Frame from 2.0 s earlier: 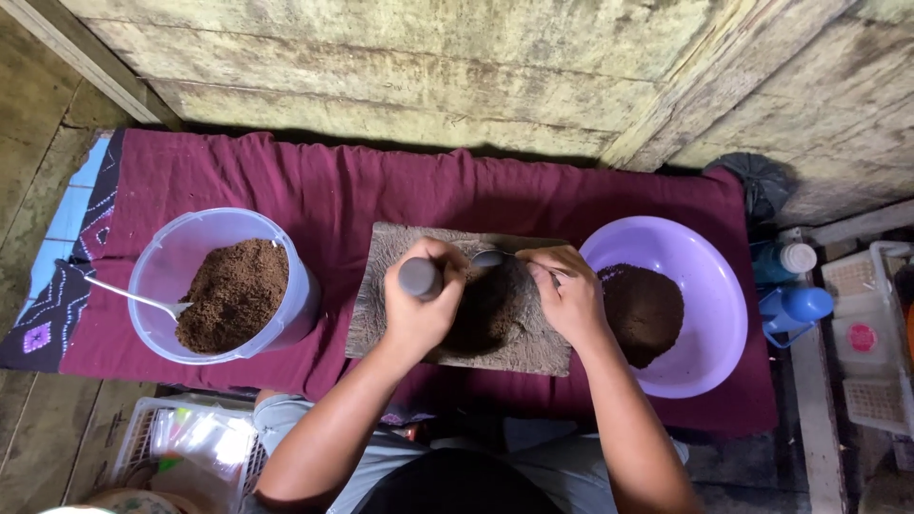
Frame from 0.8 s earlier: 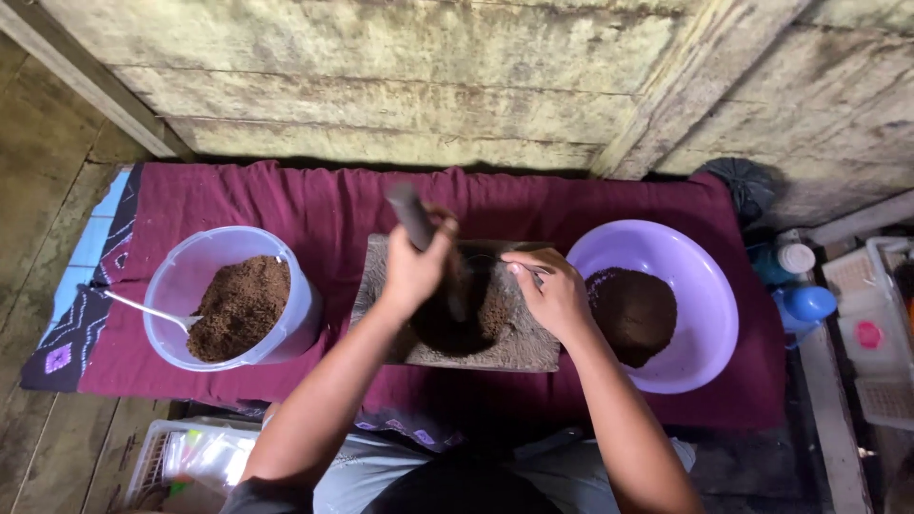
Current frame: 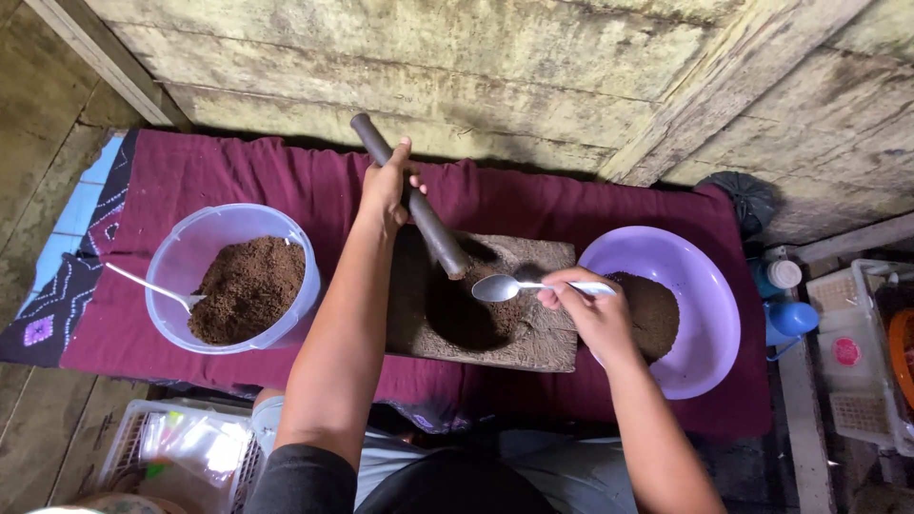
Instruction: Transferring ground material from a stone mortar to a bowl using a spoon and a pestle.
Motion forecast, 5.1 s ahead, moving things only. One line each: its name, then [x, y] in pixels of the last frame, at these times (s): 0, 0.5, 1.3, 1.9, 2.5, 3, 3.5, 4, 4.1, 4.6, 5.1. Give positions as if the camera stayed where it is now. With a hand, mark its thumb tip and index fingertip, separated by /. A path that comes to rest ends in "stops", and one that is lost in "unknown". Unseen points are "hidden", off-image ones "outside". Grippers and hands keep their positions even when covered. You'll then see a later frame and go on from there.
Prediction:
metal spoon: [534, 287] [533, 299] [504, 270] [502, 286] [501, 275] [500, 272] [498, 287] [506, 274] stops
right hand: [553, 287]/[541, 286] [558, 334]/[543, 322] [538, 285]/[506, 263] [533, 298]/[493, 275] [533, 284]/[498, 266] [535, 294]/[502, 266] [520, 303]/[490, 273] [531, 297]/[507, 259] [527, 303]/[497, 274] [529, 296]/[491, 269] [536, 296]/[501, 268]

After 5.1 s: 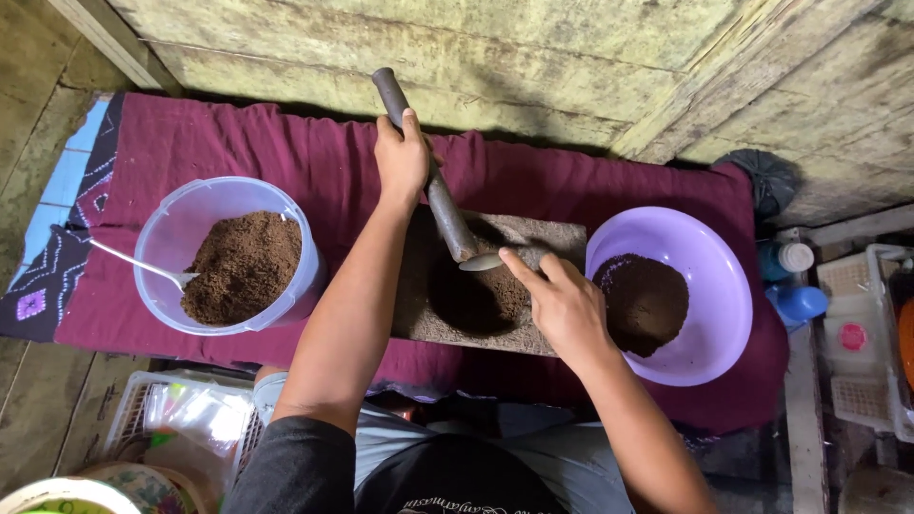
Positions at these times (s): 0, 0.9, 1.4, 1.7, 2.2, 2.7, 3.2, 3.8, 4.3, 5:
metal spoon: [510, 261] [527, 270] [513, 276] [515, 277] [515, 277] [531, 277] [490, 251] [488, 251] [494, 250] [496, 268]
right hand: [542, 279]/[507, 250] [543, 282]/[524, 263] [538, 289]/[512, 272] [541, 290]/[513, 274] [539, 290]/[515, 274] [556, 290]/[533, 271] [510, 257]/[504, 247] [504, 258]/[498, 247] [526, 250]/[531, 249] [519, 267]/[529, 262]

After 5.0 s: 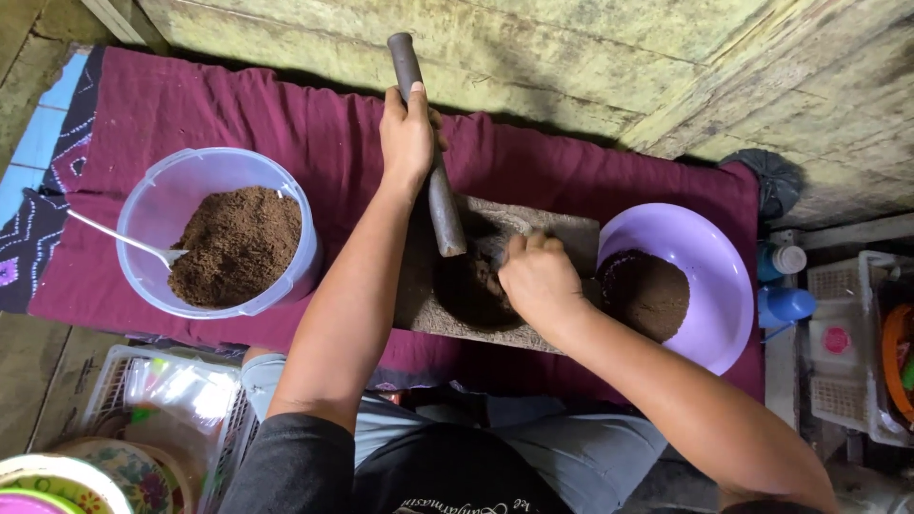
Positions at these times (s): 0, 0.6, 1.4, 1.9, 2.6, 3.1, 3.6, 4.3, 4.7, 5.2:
metal spoon: [501, 261] [475, 251] [494, 264] [488, 279] [500, 264] [507, 257] [523, 259] [507, 253] [499, 264] [523, 243]
right hand: [526, 261]/[535, 257] [512, 256]/[483, 239] [534, 279]/[507, 270] [506, 282]/[508, 276] [524, 273]/[513, 266] [532, 253]/[531, 229] [558, 259]/[551, 245] [537, 259]/[532, 237] [530, 276]/[514, 250] [552, 259]/[539, 231]

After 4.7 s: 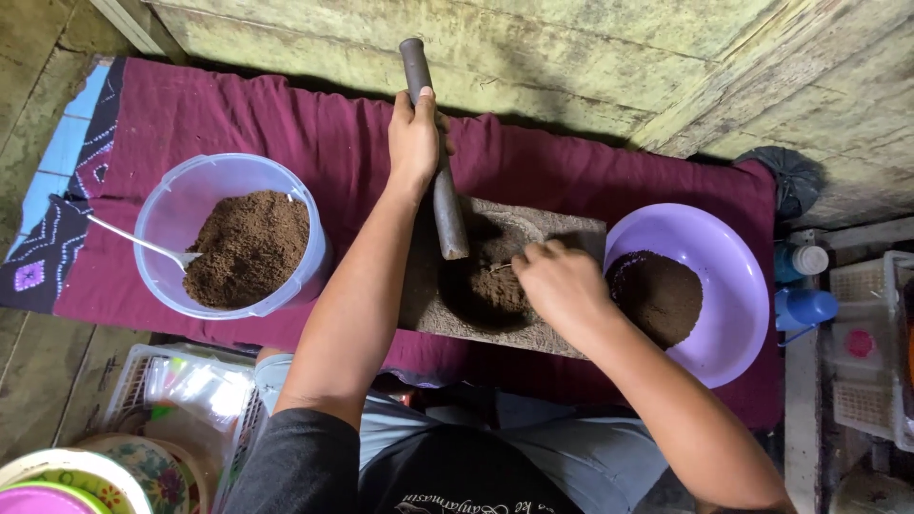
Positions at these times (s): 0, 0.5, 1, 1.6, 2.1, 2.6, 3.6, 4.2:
metal spoon: [508, 266] [533, 245] [519, 281] [494, 267] [497, 277] [519, 277] [516, 236] [494, 309]
right hand: [540, 278]/[524, 252] [562, 261]/[549, 233] [549, 295]/[557, 303] [520, 278]/[511, 267] [536, 286]/[503, 270] [550, 294]/[548, 288] [544, 259]/[533, 238] [524, 312]/[501, 304]

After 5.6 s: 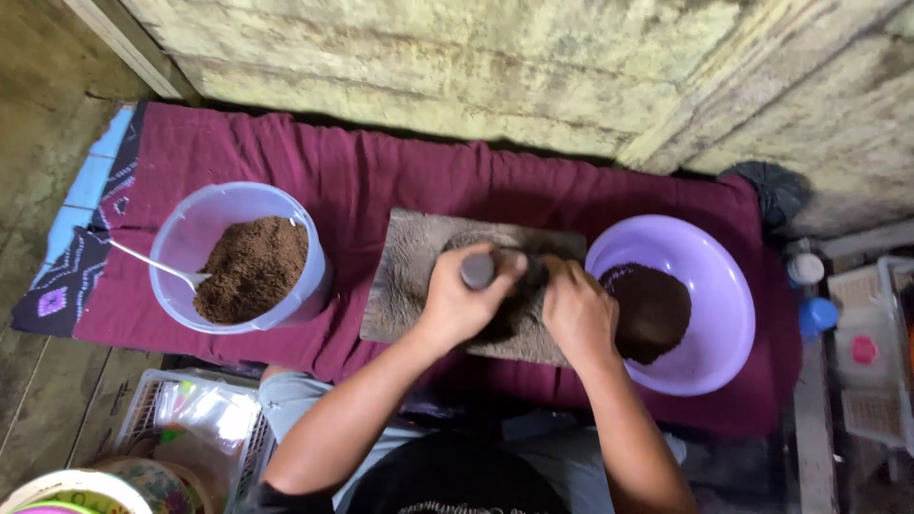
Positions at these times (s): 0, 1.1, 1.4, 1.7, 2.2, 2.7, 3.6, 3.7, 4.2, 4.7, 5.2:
dark cylindrical pestle: [481, 278] [465, 288] [423, 323] [437, 300] [449, 300] [449, 318] [461, 301] [451, 313] [456, 287] [425, 301] [459, 324]
left hand: [526, 274]/[509, 286] [501, 266]/[490, 284] [467, 309]/[449, 320] [482, 284]/[464, 311] [492, 285]/[479, 309] [490, 305]/[479, 326] [496, 289]/[482, 312] [498, 295]/[480, 324] [495, 264]/[474, 294] [471, 282]/[456, 309] [500, 304]/[477, 335]

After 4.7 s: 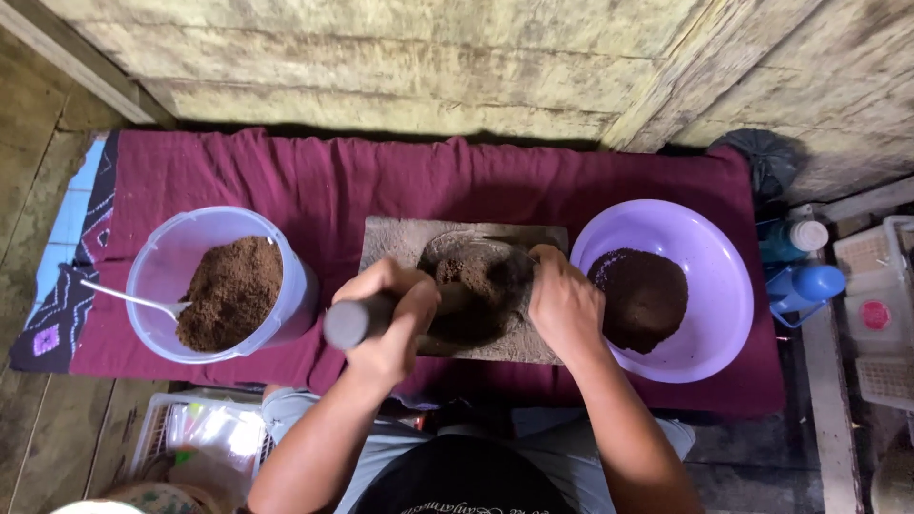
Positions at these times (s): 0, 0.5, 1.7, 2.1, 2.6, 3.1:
dark cylindrical pestle: [391, 311] [425, 332] [435, 301] [431, 305] [423, 303] [448, 329]
left hand: [438, 287]/[423, 316] [466, 309]/[445, 342] [466, 282]/[459, 306] [458, 295]/[449, 316] [449, 285]/[439, 309] [475, 312]/[463, 335]

